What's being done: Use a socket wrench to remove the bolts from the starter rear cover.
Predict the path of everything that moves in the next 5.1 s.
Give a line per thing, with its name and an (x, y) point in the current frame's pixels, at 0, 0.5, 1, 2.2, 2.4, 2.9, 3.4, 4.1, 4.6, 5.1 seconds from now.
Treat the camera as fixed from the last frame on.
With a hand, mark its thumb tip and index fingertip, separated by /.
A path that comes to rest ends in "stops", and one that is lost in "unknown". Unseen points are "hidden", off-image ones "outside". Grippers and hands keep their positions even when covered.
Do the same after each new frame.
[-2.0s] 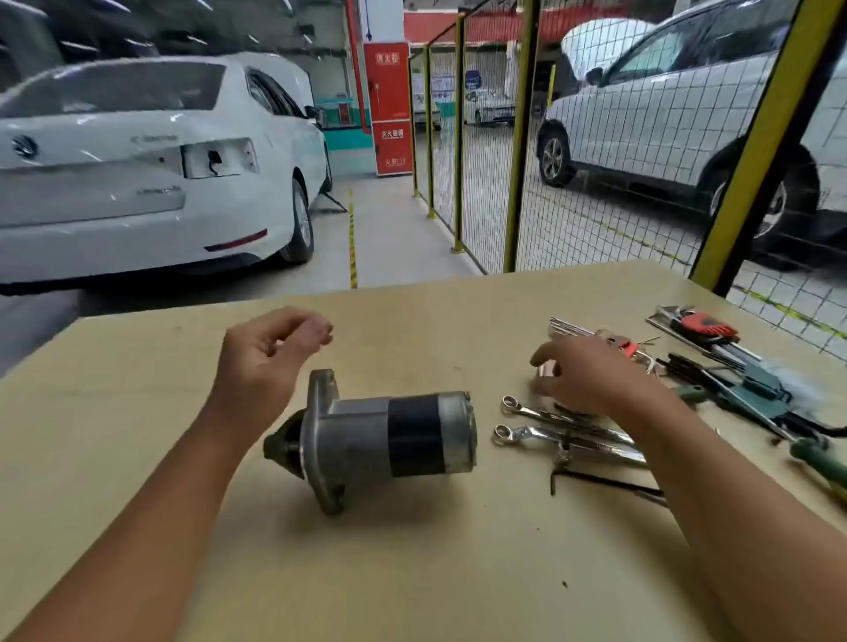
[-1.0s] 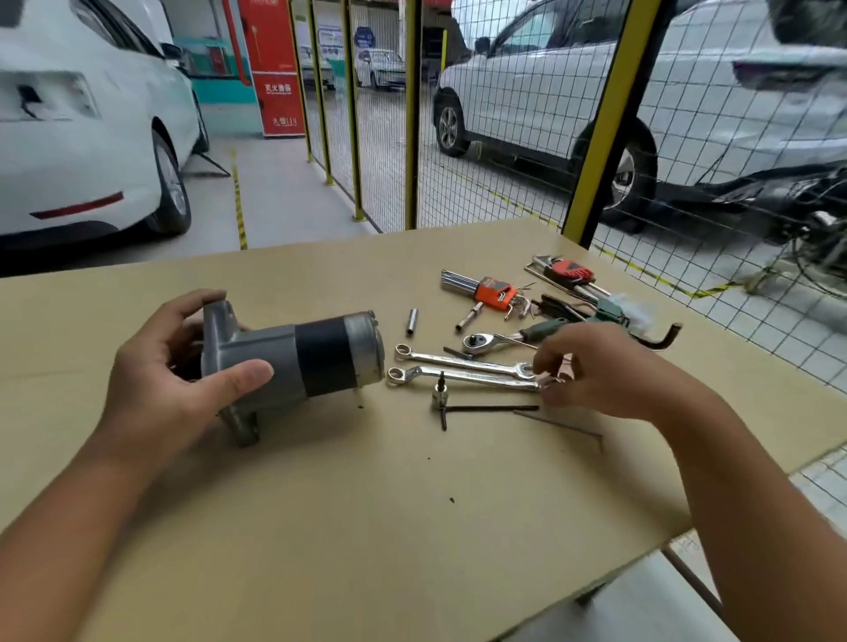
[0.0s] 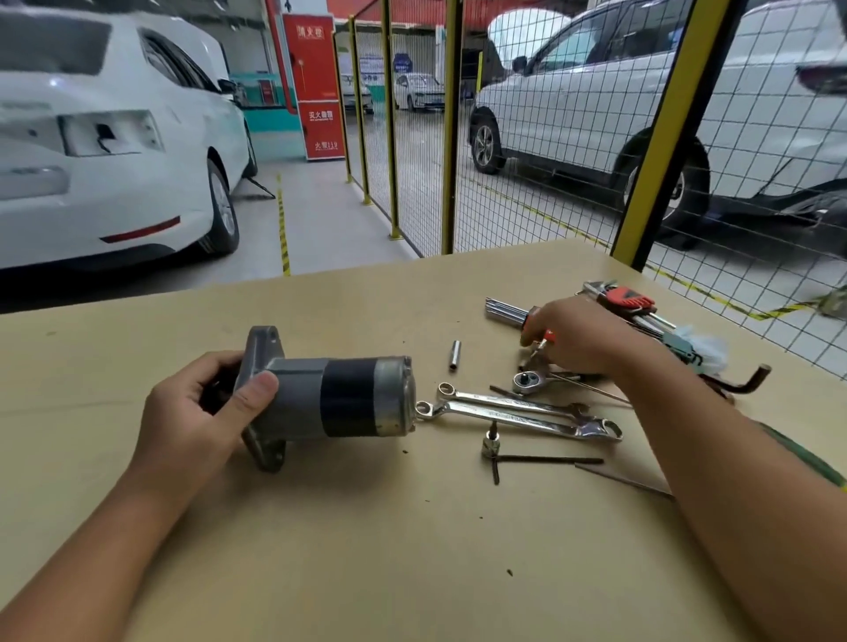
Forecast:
starter motor: (318, 397) (319, 397) (316, 389) (317, 391) (317, 391) (316, 391) (315, 390) (317, 391) (315, 390) (315, 380)
socket with extension bar: (533, 353) (502, 294) (425, 378) (416, 372) (429, 369) (432, 358) (425, 366) (422, 360) (404, 365) (413, 366)
left hand: (260, 380)/(267, 366) (271, 375)/(272, 355) (246, 360)/(261, 339) (243, 362)/(263, 346) (243, 362)/(263, 345) (242, 362)/(258, 341) (243, 363)/(258, 339) (244, 361)/(261, 339) (242, 361)/(262, 338) (422, 371)/(438, 360)
right hand: (541, 353)/(521, 344) (512, 301)/(501, 297) (428, 374)/(433, 400) (407, 369)/(423, 389) (406, 375)/(422, 382) (434, 351)/(443, 337) (425, 371)/(418, 366) (420, 356)/(419, 372) (408, 353)/(424, 388) (420, 356)/(439, 351)

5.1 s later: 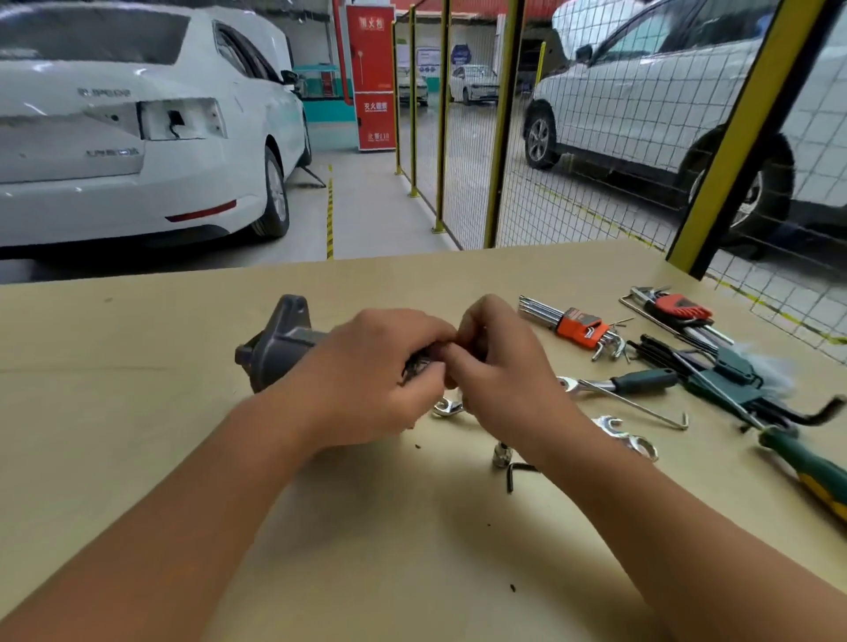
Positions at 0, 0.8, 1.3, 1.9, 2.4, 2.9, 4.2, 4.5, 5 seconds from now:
starter motor: (331, 364) (320, 366) (316, 370) (308, 369) (302, 370) (300, 369) (275, 368) (289, 368) (325, 364)
socket with extension bar: (432, 359) (444, 364) (446, 359) (445, 353) (444, 353) (437, 356) (416, 350) (437, 381) (460, 363)
ratchet wrench with dark green handle: (609, 384) (593, 388) (573, 377) (506, 467) (488, 466) (473, 471) (428, 480) (467, 529) (470, 520)
left hand: (440, 365)/(460, 355) (431, 359)/(437, 358) (427, 353)/(429, 353) (427, 351)/(430, 346) (425, 351)/(431, 343) (422, 352)/(429, 346) (390, 346)/(405, 342) (418, 363)/(426, 361) (377, 437)/(367, 325)
right hand: (442, 350)/(461, 346) (569, 396)/(574, 386) (517, 347)/(513, 311) (499, 392)/(494, 379) (490, 385)/(486, 368) (478, 390)/(476, 375) (451, 394)/(452, 349) (477, 413)/(463, 378) (476, 394)/(495, 399)

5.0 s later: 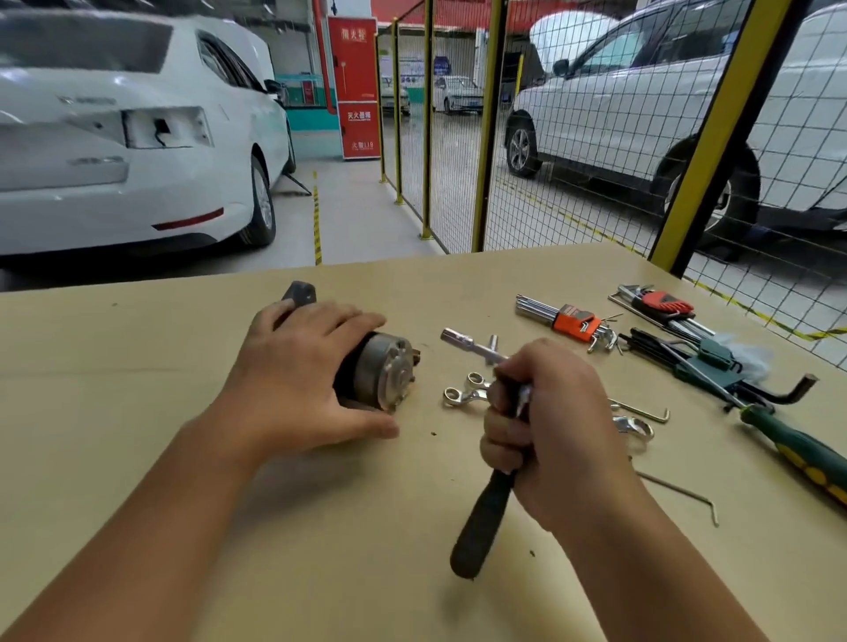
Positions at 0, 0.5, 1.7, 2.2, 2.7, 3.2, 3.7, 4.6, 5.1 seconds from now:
starter motor: (347, 357) (338, 388) (335, 352) (334, 357) (339, 367) (346, 379) (339, 377) stops
socket with extension bar: (478, 349) (440, 394) (416, 357) (419, 349) (400, 331) (395, 322) (383, 322) stops
ratchet wrench with dark green handle: (503, 477) (480, 509) (449, 476) (456, 444) (445, 351) (444, 304) (432, 291) hidden hidden
left hand: (401, 421)/(383, 321) (401, 489)/(376, 362) (400, 393)/(391, 343) (382, 418)/(381, 321) (355, 407)/(357, 331) (378, 428)/(363, 328) (374, 426)/(358, 328) stops
right hand: (493, 378)/(511, 380) (446, 399)/(467, 402) (413, 344)/(434, 372) (423, 348)/(438, 361) (406, 347)/(428, 348) (390, 318)/(430, 322) (374, 311)/(420, 315) (371, 312)/(426, 323) (369, 314)/(427, 317)

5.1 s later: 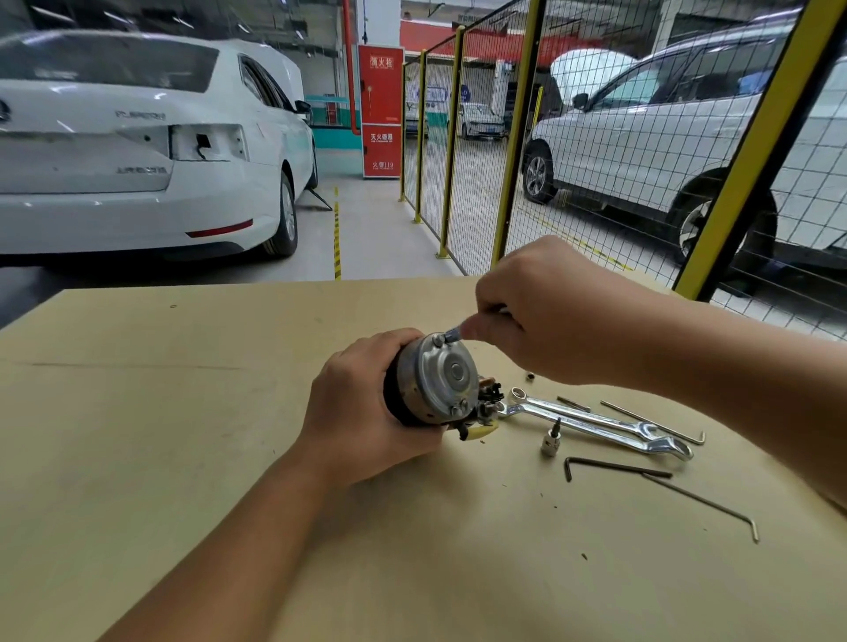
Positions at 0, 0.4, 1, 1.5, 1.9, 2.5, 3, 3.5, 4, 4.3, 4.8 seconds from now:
socket with extension bar: (458, 334) (471, 329) (494, 323) (499, 330) (472, 330) (466, 340) (473, 335) (465, 334) (460, 329) (471, 324) (474, 332)
ratchet wrench with dark green handle: hidden (522, 315) (534, 314) (592, 392) (578, 396) hidden hidden hidden hidden hidden hidden
left hand: (444, 426)/(430, 335) (446, 428)/(433, 334) (450, 423)/(447, 327) (452, 428)/(455, 324) (450, 429)/(448, 325) (449, 429)/(456, 333) (450, 429)/(456, 333) (449, 426)/(451, 329) (447, 420)/(442, 320) (446, 421)/(442, 320) (450, 426)/(451, 330)
right hand: (452, 326)/(502, 331) (458, 332)/(509, 343) (489, 331)/(503, 327) (488, 331)/(497, 327) (464, 325)/(484, 338) (459, 335)/(505, 341) (467, 328)/(502, 333) (457, 316)/(503, 330) (460, 319)/(505, 342) (457, 327)/(495, 331) (461, 337)/(501, 332)

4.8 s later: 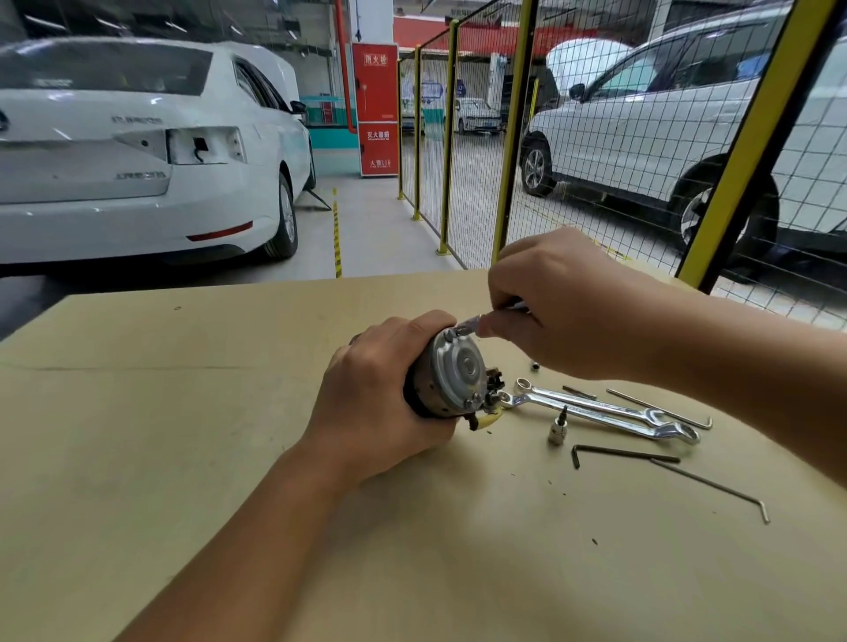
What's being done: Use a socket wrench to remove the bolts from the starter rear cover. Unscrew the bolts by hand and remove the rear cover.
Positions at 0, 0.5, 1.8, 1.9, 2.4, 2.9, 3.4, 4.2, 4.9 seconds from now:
starter motor: (423, 373) (426, 374) (417, 365) (419, 365) (412, 375) (398, 362) (397, 362) (385, 356) (398, 365)
socket with extension bar: (478, 322) (478, 327) (475, 391) (474, 390) (472, 401) (474, 381) (459, 375) (495, 312) (481, 373)
ratchet wrench with dark green handle: hidden (601, 365) (599, 481) (612, 476) (596, 504) (562, 477) hidden hidden (559, 376)
left hand: (457, 416)/(455, 321) (455, 418)/(457, 310) (451, 410)/(445, 308) (453, 412)/(447, 309) (449, 414)/(455, 323) (431, 403)/(429, 305) (432, 403)/(428, 304) (417, 397)/(406, 300) (449, 396)/(427, 327)
right hand: (465, 327)/(504, 321) (473, 305)/(519, 338) (477, 384)/(500, 405) (481, 386)/(494, 394) (471, 402)/(497, 417) (459, 358)/(472, 371) (452, 379)/(459, 363) (494, 310)/(503, 310) (474, 303)/(474, 337)

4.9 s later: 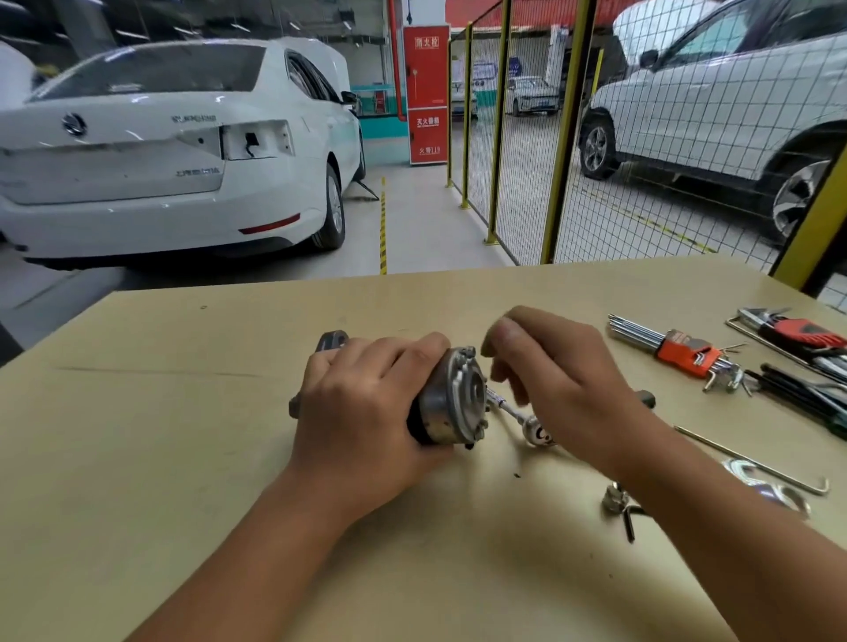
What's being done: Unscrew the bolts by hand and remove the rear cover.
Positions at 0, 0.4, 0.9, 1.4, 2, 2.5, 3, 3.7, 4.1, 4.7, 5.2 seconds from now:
starter motor: (404, 392) (406, 395) (408, 397) (405, 391) (410, 407) (412, 422) stops
left hand: (466, 432)/(441, 348) (464, 426)/(444, 348) (464, 422)/(450, 352) (464, 422)/(446, 343) (458, 461)/(455, 347) (452, 480)/(440, 350) (450, 483)/(440, 357) (451, 481)/(441, 355) stops
right hand: (496, 323)/(496, 364) (477, 346)/(490, 379) (481, 348)/(493, 374) (482, 349)/(484, 356) (474, 336)/(469, 346) (445, 372)/(451, 364) (455, 370)/(440, 362) (452, 368)/(439, 356) (458, 369)/(436, 363) (450, 364)/(452, 362) (458, 361)/(455, 361)

